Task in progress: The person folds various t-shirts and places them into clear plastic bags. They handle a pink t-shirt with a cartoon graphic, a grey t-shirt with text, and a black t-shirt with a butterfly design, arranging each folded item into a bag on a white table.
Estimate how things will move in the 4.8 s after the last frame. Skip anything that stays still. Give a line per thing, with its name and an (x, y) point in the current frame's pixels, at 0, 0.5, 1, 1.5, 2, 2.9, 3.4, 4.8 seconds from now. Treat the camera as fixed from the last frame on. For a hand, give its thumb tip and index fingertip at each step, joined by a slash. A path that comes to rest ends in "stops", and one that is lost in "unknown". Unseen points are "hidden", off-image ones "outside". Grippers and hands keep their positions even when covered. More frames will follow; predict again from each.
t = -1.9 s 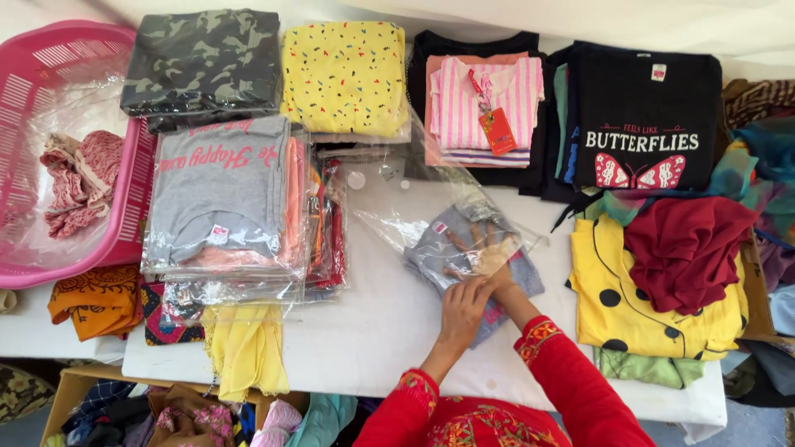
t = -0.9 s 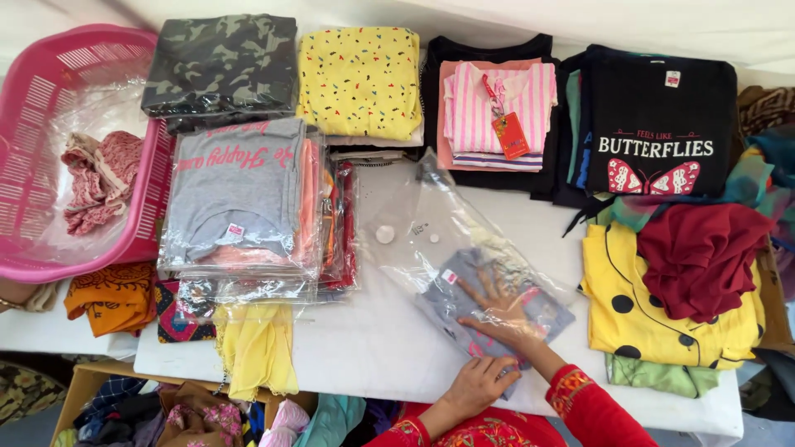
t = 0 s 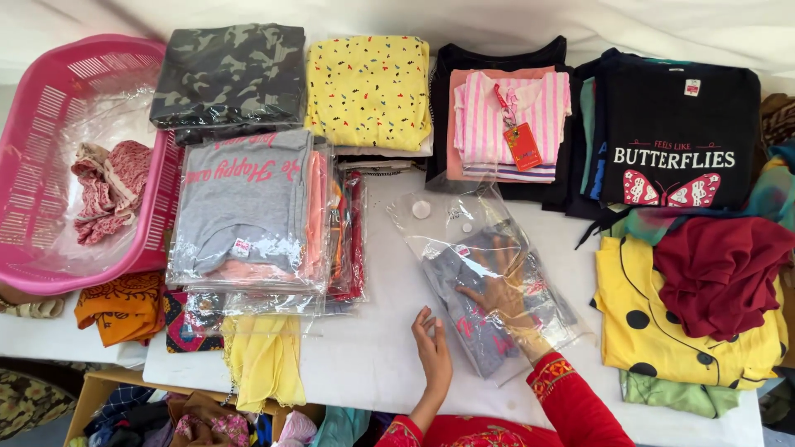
grey t-shirt with pink lettering: (494, 296) (496, 304) (508, 339) (505, 316) (480, 290) (475, 268) (502, 299) (479, 274)
clear plastic bag: (487, 279) (489, 287) (488, 305) (489, 298) (487, 297) (488, 288) (519, 319) (484, 301)
left hand: (439, 322)/(427, 309) (466, 332)/(437, 313) (459, 360)/(445, 343) (423, 327)/(414, 317) (526, 292)/(523, 250) (505, 300)/(503, 269) (416, 320)/(404, 307) (463, 336)/(452, 304)
right hand: (458, 290)/(477, 243) (464, 290)/(490, 247) (481, 336)/(510, 290) (466, 315)/(485, 262) (443, 297)/(467, 239) (414, 297)/(410, 254) (484, 303)/(503, 261) (491, 303)/(518, 268)

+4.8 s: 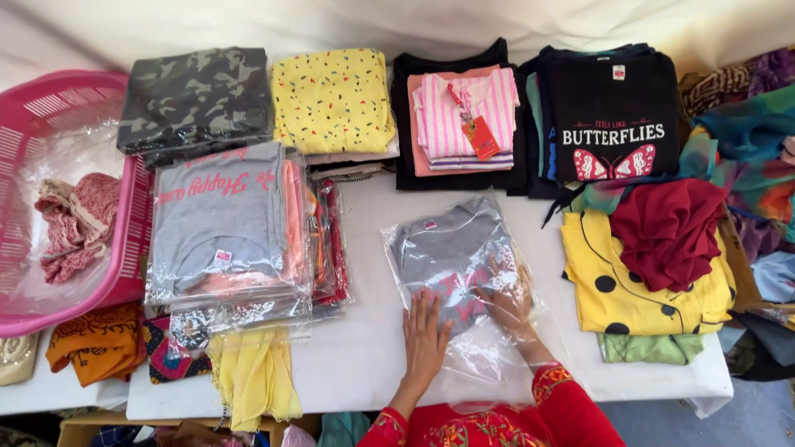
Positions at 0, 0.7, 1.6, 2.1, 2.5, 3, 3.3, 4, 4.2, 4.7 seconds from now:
grey t-shirt with pink lettering: (457, 263) (458, 270) (460, 277) (462, 278) (467, 258) (452, 253) (449, 231) (442, 222) (439, 225) (434, 238)
clear plastic bag: (465, 288) (461, 291) (462, 282) (465, 281) (470, 266) (462, 262) (457, 244) (445, 236) (443, 237) (435, 241)
left hand: (449, 322)/(436, 294) (461, 337)/(448, 301) (420, 350)/(398, 324) (420, 343)/(417, 334) (401, 317)/(396, 288) (395, 309)/(372, 263) (398, 289)/(368, 236) (388, 275)/(362, 227) (388, 272)/(359, 225) (382, 260)/(346, 220)
right hand: (472, 289)/(492, 253) (519, 336)/(519, 303) (538, 324)/(548, 321) (541, 323)/(537, 319) (558, 301)/(553, 289) (548, 296)/(550, 251) (579, 207)/(552, 245) (522, 245)/(514, 240) (521, 232)/(508, 239) (513, 249)/(502, 206)

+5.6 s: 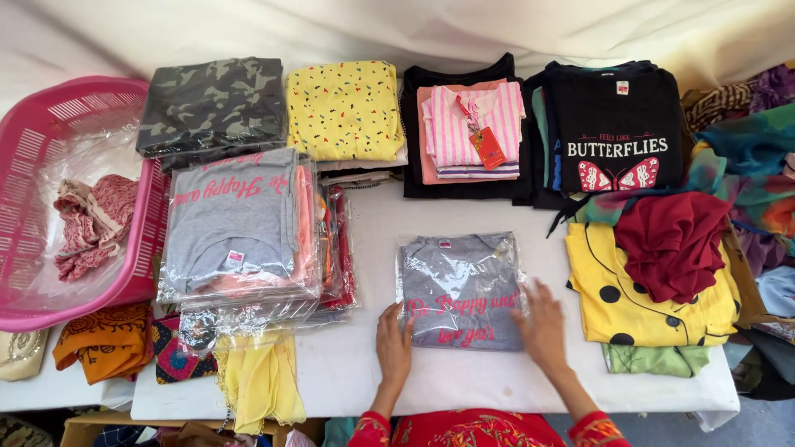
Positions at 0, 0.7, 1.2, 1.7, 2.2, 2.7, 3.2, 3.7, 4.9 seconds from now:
grey t-shirt with pink lettering: (461, 292) (466, 286) (460, 298) (460, 298) (460, 298) (464, 305) (468, 302) (306, 177) (241, 233)
clear plastic bag: (461, 292) (466, 287) (460, 294) (459, 299) (459, 299) (463, 305) (468, 302) (305, 177) (240, 233)
left hand: (409, 318)/(399, 304) (402, 329)/(382, 320) (406, 361)/(394, 328) (397, 316)/(398, 304) (442, 310)/(434, 277) (404, 329)/(386, 318) (409, 312)/(406, 306) (210, 230)/(210, 223) (243, 230)/(210, 196)
right hand: (513, 311)/(526, 283) (494, 330)/(511, 296) (493, 333)/(507, 296) (494, 340)/(503, 301) (475, 312)/(485, 278) (519, 311)/(542, 302) (522, 320)/(527, 312) (415, 213)/(433, 163) (250, 227)/(248, 177)

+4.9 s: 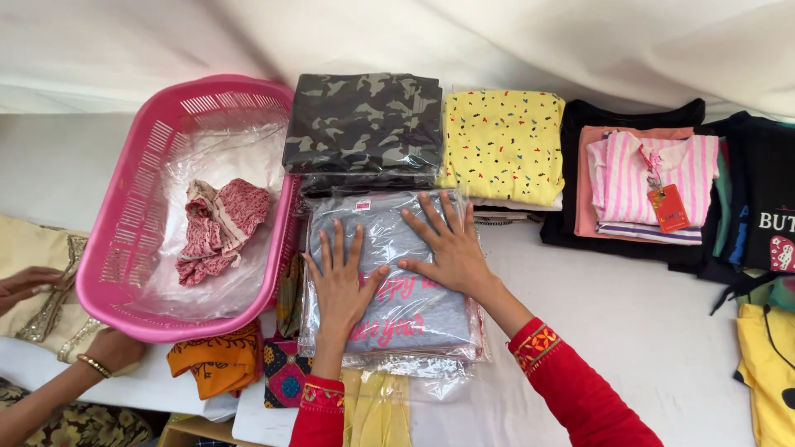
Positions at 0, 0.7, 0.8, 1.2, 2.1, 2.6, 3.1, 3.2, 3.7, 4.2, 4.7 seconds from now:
clear plastic bag: hidden hidden hidden hidden (218, 223) (220, 229) (180, 176) (328, 260) (573, 390) (589, 349) (611, 363)
pink patterned cloth: (221, 227) (221, 227) (221, 227) (221, 227) (221, 227) (222, 229) (205, 248) (212, 235) stops
left hand: (388, 268)/(359, 226) (387, 269)/(359, 228) (387, 268)/(358, 227) (382, 269)/(352, 229) (250, 269)/(242, 269) (184, 232)/(176, 240) (344, 276)/(324, 261) (477, 339)/(473, 321) outside (557, 374)/(544, 349) (548, 348)/(537, 345)
right hand: (399, 267)/(404, 212) (399, 268)/(405, 214) (398, 269)/(405, 214) (402, 268)/(407, 215) (549, 373)/(566, 341) (551, 374)/(567, 342) (557, 369)/(573, 337) (565, 363)/(573, 336) (655, 392)/(644, 375) (681, 388)/(674, 382) (682, 388)/(678, 383)

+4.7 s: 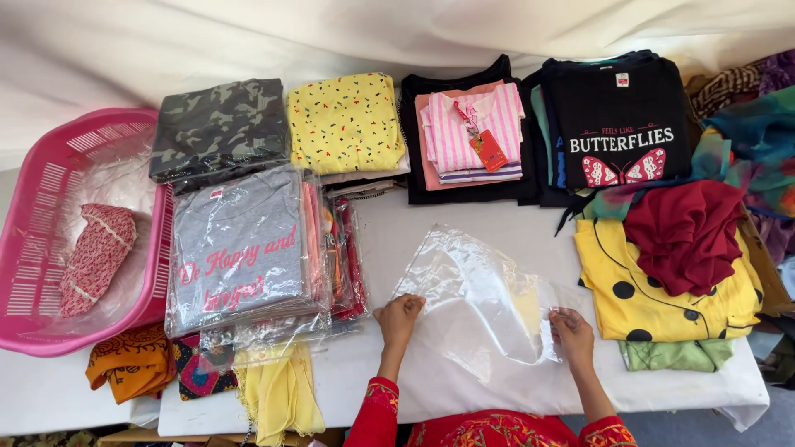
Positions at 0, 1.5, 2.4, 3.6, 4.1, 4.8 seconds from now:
clear plastic bag: (487, 304) (458, 292) (449, 293) stops
black butterfly t-shirt: (621, 127) (621, 127) (621, 127) (612, 135) (634, 135) (638, 135)
left hand: (423, 301)/(417, 301) (481, 357)/(480, 356) (483, 345)/(474, 307) (509, 330)/(506, 293) (506, 327)/(506, 293) (504, 324)/(505, 291)
right hand: (552, 314)/(552, 310) (480, 315)/(492, 289) (486, 318)/(485, 304) (559, 145)/(577, 132) (586, 135)/(596, 130) (616, 129)/(623, 112)

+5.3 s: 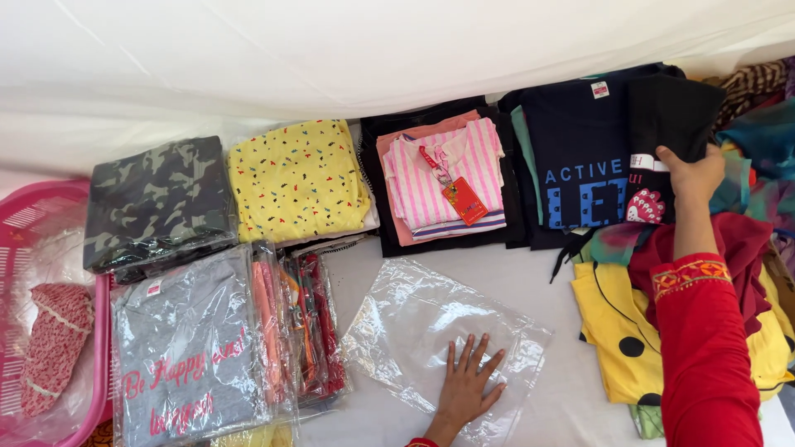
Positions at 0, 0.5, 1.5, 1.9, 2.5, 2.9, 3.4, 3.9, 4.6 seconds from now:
black butterfly t-shirt: (668, 143) (648, 132) (658, 145) (649, 138) (649, 145) (640, 134) (594, 217) (549, 388) (540, 439)
left hand: (504, 385)/(502, 349) (503, 385)/(502, 350) (502, 383)/(501, 349) (502, 385)/(500, 350) (502, 384)/(500, 349) (502, 384)/(500, 350) (503, 390)/(498, 350) (501, 379)/(499, 356) (483, 367)/(496, 351)
right hand: (662, 148)/(692, 144) (638, 159)/(633, 144) (649, 151)/(694, 138) (633, 165)/(640, 151) (635, 153)/(673, 135) (611, 159)/(646, 128) (592, 207)/(605, 193) (554, 382)/(551, 358) (560, 432)/(538, 402)

